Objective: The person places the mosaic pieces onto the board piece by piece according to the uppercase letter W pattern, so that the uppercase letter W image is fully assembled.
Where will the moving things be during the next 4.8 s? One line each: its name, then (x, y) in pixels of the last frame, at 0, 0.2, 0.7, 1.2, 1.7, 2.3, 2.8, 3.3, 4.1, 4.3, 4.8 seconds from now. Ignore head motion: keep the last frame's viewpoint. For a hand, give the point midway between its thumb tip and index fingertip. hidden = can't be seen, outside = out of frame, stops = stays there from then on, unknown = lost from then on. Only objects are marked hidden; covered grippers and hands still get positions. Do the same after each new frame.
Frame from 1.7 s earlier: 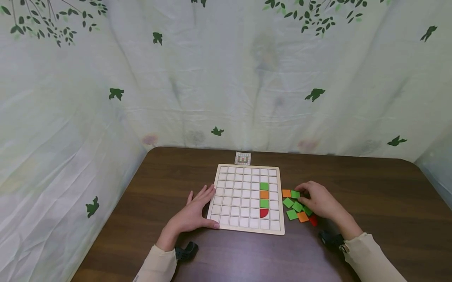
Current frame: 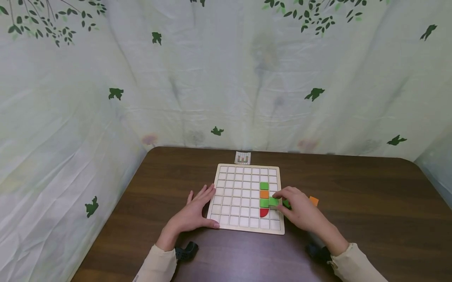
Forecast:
green square tile: (273, 202) (270, 204) (263, 208) (260, 209) (257, 211) stops
right hand: (268, 203) (264, 205) (258, 209) (254, 211) (252, 213) (249, 213) (249, 213) (257, 209) (283, 203) (289, 202) (299, 199)

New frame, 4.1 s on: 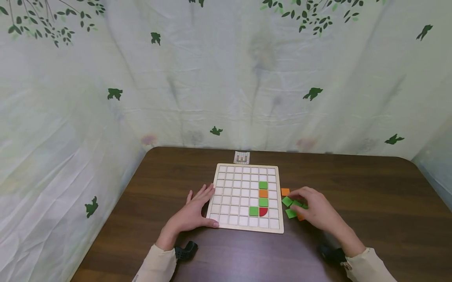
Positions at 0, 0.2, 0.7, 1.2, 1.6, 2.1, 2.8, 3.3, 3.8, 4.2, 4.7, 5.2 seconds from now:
orange square tile: (312, 200) (312, 200) (312, 200) (312, 200) (312, 200) (312, 199) (309, 196) (300, 198) (287, 200) (277, 201) (268, 203) (259, 206)
right hand: (282, 202) (288, 201) (297, 198) (304, 200) (305, 201) (305, 202) (303, 199) (293, 202) (281, 202) (272, 203) (262, 205) (253, 208)

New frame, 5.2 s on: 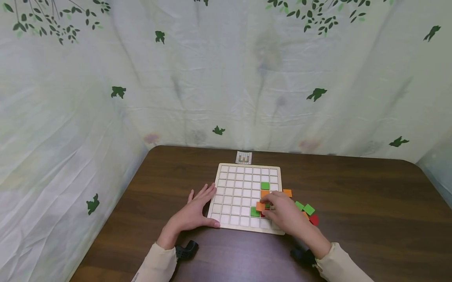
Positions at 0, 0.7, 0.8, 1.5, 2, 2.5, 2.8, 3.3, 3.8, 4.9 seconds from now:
orange square tile: (261, 207) (252, 209) (251, 209) (246, 210) stops
right hand: (254, 209) (247, 211) (246, 211) (240, 211) (239, 211) (245, 208) (255, 202) (272, 196) (281, 200) (283, 204)

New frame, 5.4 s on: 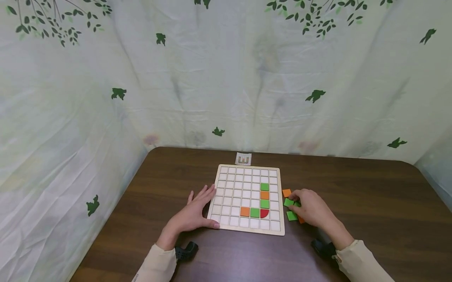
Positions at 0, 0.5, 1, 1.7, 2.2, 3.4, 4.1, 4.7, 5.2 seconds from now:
green square tile: (289, 203) (288, 201) (278, 199) (263, 202) (255, 203) (246, 202) stops
right hand: (282, 204) (280, 203) (272, 201) (256, 202) (248, 204) (239, 202) (242, 202) (268, 201) (279, 195)

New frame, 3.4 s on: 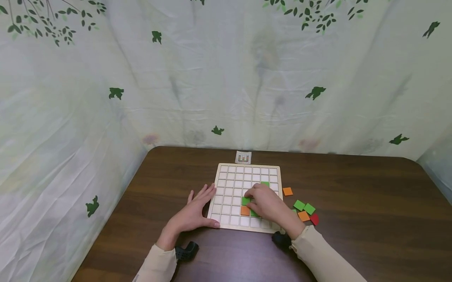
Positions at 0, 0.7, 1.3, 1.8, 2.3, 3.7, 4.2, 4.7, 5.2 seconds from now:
orange square tile: (287, 191) (287, 191) (287, 191) (287, 191) (287, 191) (288, 191) (288, 191) (284, 189) (275, 190)
right hand: (239, 201) (242, 201) (268, 199) (279, 194) (281, 191) (282, 192) (281, 192) (278, 191) (269, 192)

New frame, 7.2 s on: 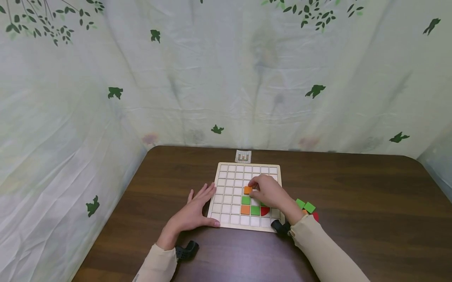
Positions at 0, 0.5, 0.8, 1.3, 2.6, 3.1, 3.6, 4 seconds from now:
right hand: (242, 190) (241, 191) (241, 191) (243, 190) (283, 204) (286, 211) stops

